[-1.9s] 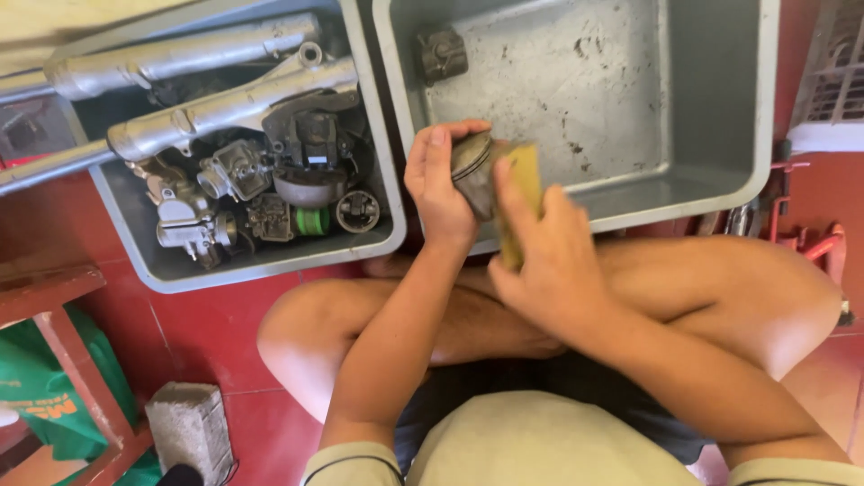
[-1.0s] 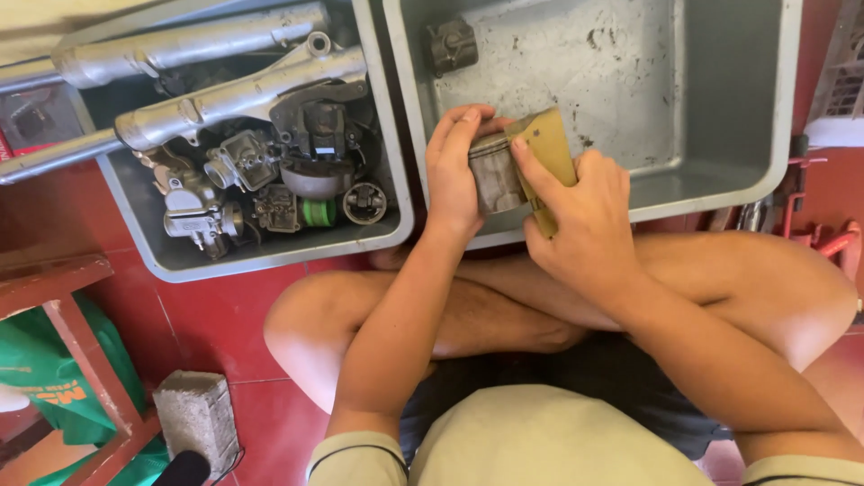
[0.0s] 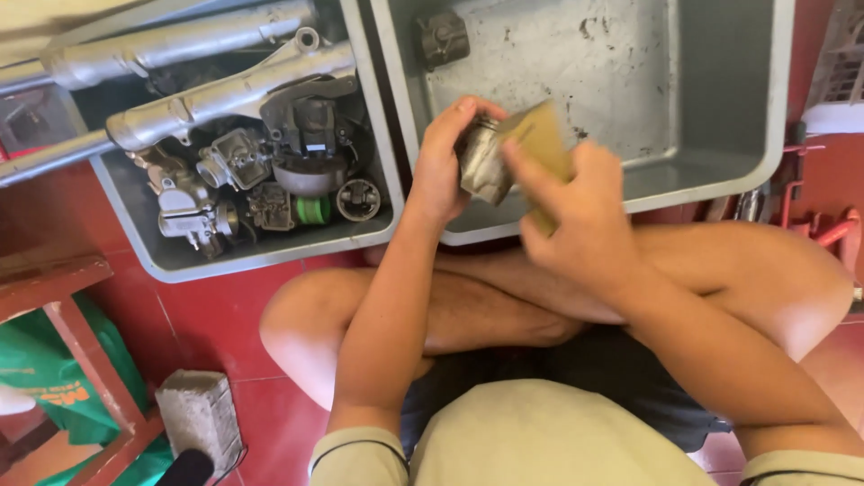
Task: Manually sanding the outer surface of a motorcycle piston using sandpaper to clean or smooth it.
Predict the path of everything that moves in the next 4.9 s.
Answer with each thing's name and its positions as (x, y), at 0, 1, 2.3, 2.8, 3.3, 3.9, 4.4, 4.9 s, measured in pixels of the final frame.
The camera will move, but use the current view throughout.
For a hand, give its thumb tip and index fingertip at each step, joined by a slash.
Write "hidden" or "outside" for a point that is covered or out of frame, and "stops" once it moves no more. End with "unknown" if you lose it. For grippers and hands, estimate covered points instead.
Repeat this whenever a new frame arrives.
silver piston with ring grooves: (486, 159) (493, 140) (494, 134) (493, 136) stops
folded yellow sandpaper: (537, 151) (552, 140) (507, 166) (520, 154) (531, 143) (525, 136) (524, 143) (530, 139)
left hand: (470, 105)/(501, 113) (483, 124)/(497, 76) (461, 112)/(488, 102) stops
right hand: (529, 207)/(500, 148) (525, 193)/(522, 137) (489, 209)/(476, 163) (503, 193)/(491, 143) (504, 182)/(495, 134) (505, 184)/(493, 129) (503, 187)/(490, 136) (512, 183)/(495, 136)

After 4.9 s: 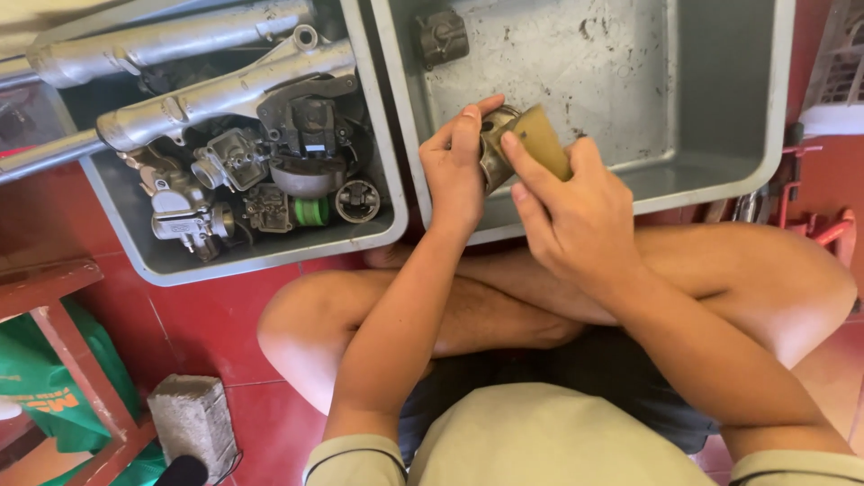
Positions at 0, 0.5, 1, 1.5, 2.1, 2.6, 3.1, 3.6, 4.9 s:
folded yellow sandpaper: (539, 143) (508, 169) (510, 172) (509, 174) (545, 125) (545, 126) (559, 126) (565, 120) (558, 128)
right hand: (520, 188)/(504, 140) (493, 205)/(477, 165) (493, 208)/(474, 167) (496, 208)/(472, 168) (522, 166)/(511, 118) (525, 169)/(512, 122) (541, 170)/(527, 123) (546, 164)/(531, 119) (538, 178)/(522, 131)

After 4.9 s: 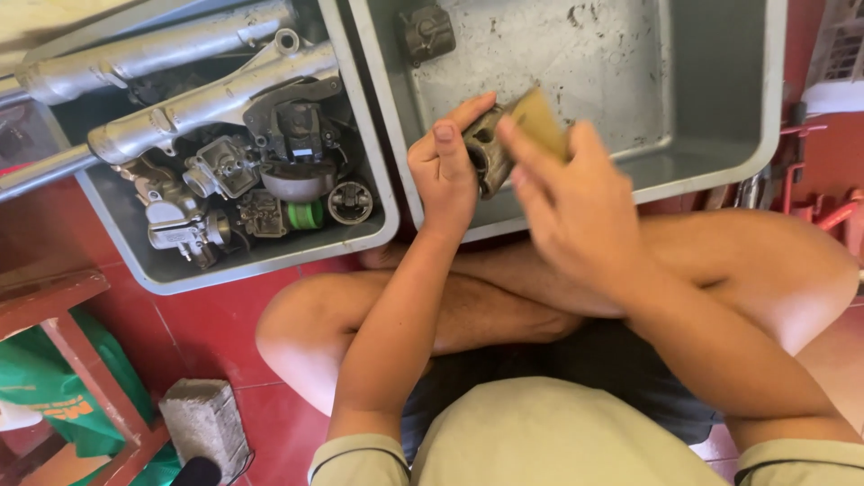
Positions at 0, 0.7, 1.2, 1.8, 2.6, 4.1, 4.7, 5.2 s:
silver piston with ring grooves: (489, 149) (490, 150) (488, 143) (488, 144) (485, 143) (488, 132) (475, 139) (471, 140)
folded yellow sandpaper: (537, 124) (545, 108) (545, 103) (519, 138) (531, 135) (499, 168) (538, 122) (534, 127)
left hand: (446, 122)/(490, 106) (445, 124)/(489, 107) (435, 117)/(485, 103) (452, 120)/(495, 104) (429, 114)/(490, 101) (399, 106)/(481, 87) (401, 107)/(479, 87) (396, 111)/(473, 89)
right hand: (520, 176)/(502, 129) (529, 156)/(511, 110) (529, 151)/(511, 105) (515, 193)/(486, 146) (516, 183)/(499, 135) (481, 207)/(464, 165) (514, 158)/(494, 109) (507, 164)/(492, 116)

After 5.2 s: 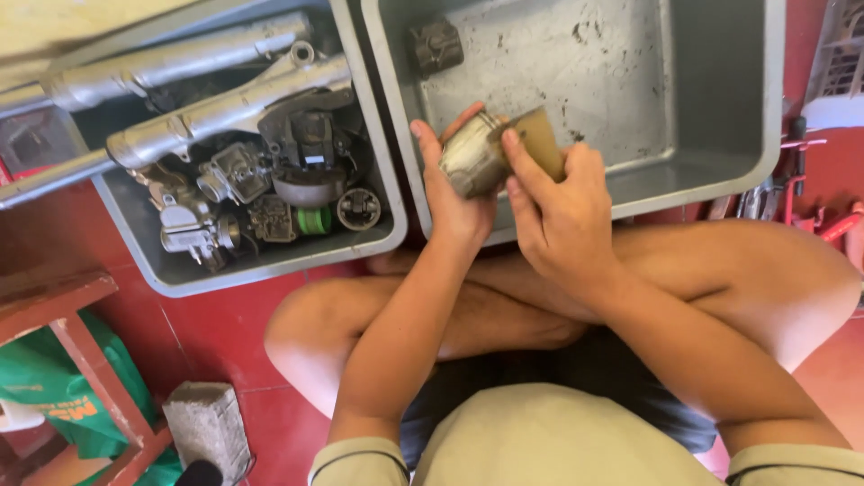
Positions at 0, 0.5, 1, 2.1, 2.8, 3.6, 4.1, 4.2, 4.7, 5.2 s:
silver piston with ring grooves: (475, 155) (468, 154) (465, 155) (487, 152) (490, 157) (489, 160) (496, 158) (482, 148) (495, 156) (488, 156)
folded yellow sandpaper: (537, 144) (533, 144) (528, 157) (500, 193) (532, 136) (532, 139) (532, 126) (516, 154) (530, 116) (521, 139)
left hand: (404, 126)/(478, 106) (401, 127)/(471, 104) (399, 126)/(473, 105) (446, 113)/(481, 115) (438, 111)/(482, 114) (442, 116)/(486, 116) (467, 118)/(496, 120) (447, 108)/(482, 112) (457, 114)/(494, 120) (453, 111)/(487, 115)
right hand: (511, 179)/(498, 133) (504, 180)/(491, 136) (501, 191)/(487, 145) (512, 238)/(480, 177) (515, 215)/(513, 114) (507, 222)/(505, 119) (511, 206)/(509, 103) (501, 237)/(493, 139) (518, 203)/(512, 96) (509, 218)/(503, 118)

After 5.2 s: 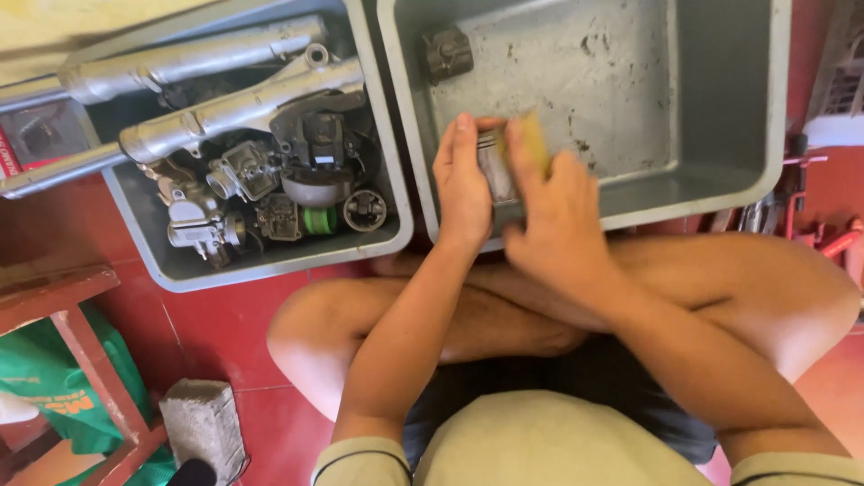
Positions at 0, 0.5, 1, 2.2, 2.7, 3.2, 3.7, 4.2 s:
folded yellow sandpaper: (529, 147) (495, 170) (509, 139) (497, 168) (501, 163) (515, 135) (507, 132) (508, 131)
left hand: (464, 118)/(496, 123) (449, 108)/(497, 116) (464, 117)/(502, 123) (458, 112)/(501, 117) (450, 116)/(494, 118) (463, 120)/(495, 123) stops
right hand: (514, 225)/(513, 126) (527, 226)/(497, 164) (531, 205)/(507, 136) (535, 234)/(502, 167) (531, 230)/(508, 157) (541, 211)/(516, 131) stops

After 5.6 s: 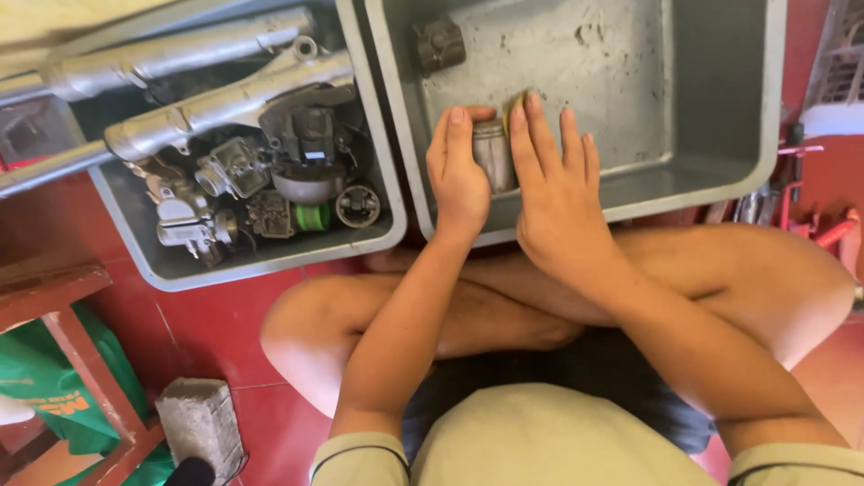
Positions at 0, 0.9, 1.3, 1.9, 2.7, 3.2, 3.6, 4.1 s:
silver piston with ring grooves: (493, 155) (478, 149) (477, 140) (474, 144) (476, 144) (472, 159) (473, 152) (469, 151)
folded yellow sandpaper: (513, 111) (498, 126) (482, 158) (499, 154) (483, 171) (496, 144) (480, 157) (490, 171)
left hand: (455, 117)/(490, 120) (428, 120)/(486, 116) (423, 121)/(479, 112) (417, 122)/(487, 121) (413, 114)/(475, 115) (417, 116)/(481, 117) (416, 115)/(474, 112) (411, 119)/(461, 111)
right hand: (537, 202)/(518, 115) (522, 205)/(505, 124) (507, 216)/(492, 151) (515, 204)/(488, 145) (508, 230)/(480, 171) (516, 216)/(496, 144) (511, 224)/(484, 159) (507, 242)/(487, 175)

